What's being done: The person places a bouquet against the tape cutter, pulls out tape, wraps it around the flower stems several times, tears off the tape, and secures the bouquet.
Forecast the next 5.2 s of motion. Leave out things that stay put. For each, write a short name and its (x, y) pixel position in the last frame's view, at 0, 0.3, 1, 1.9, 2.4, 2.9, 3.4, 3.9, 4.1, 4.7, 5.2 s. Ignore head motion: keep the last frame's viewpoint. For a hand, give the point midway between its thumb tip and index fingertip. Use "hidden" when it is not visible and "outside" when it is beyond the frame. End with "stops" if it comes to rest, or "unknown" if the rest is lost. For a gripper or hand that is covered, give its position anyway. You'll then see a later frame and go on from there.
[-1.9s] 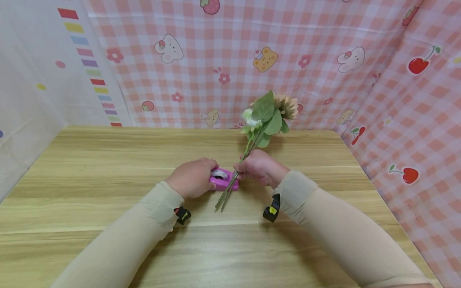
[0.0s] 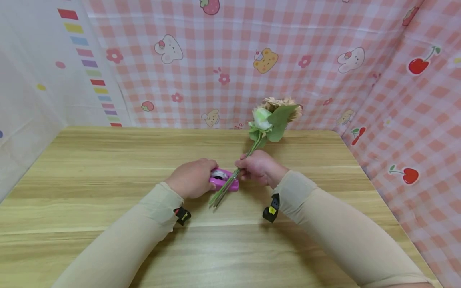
bouquet of artificial flowers: (262, 134) (263, 134) (265, 134) (268, 134) (270, 135) (269, 136) (271, 136) (272, 136) (275, 136) (276, 146) (272, 146)
right hand: (236, 162) (236, 162) (237, 163) (238, 163) (238, 164) (238, 161) (236, 162) (240, 164) (245, 163) (246, 164) (242, 167)

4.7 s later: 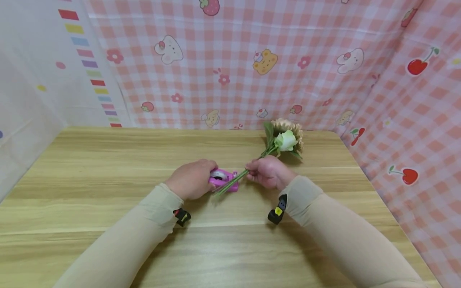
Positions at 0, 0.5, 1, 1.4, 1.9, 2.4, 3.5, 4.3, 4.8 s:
bouquet of artificial flowers: (275, 146) (271, 147) (272, 149) (271, 144) (272, 136) (275, 137) (275, 140) (278, 138) (281, 134)
right hand: (246, 165) (242, 167) (234, 172) (234, 173) (235, 172) (237, 171) (240, 168) stops

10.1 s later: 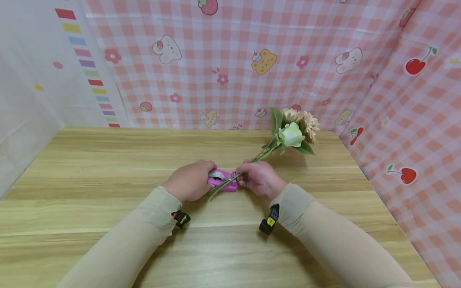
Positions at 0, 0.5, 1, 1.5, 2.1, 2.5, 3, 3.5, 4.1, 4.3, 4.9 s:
bouquet of artificial flowers: (279, 140) (279, 140) (283, 140) (286, 144) (290, 143) (287, 146) (291, 146) (292, 148) (288, 147) stops
right hand: (238, 169) (236, 170) (239, 168) (246, 167) (244, 168) (242, 170) (243, 167) (245, 167) stops

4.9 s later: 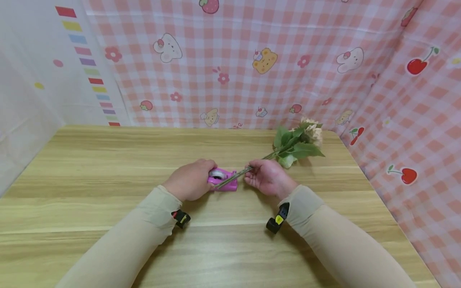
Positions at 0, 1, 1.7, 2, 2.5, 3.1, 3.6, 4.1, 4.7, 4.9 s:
bouquet of artificial flowers: (287, 147) (289, 140) (289, 140) (292, 137) (294, 137) (287, 146) (280, 145) stops
right hand: (246, 162) (249, 159) (250, 157) (251, 158) (253, 159) (246, 163) (240, 166) stops

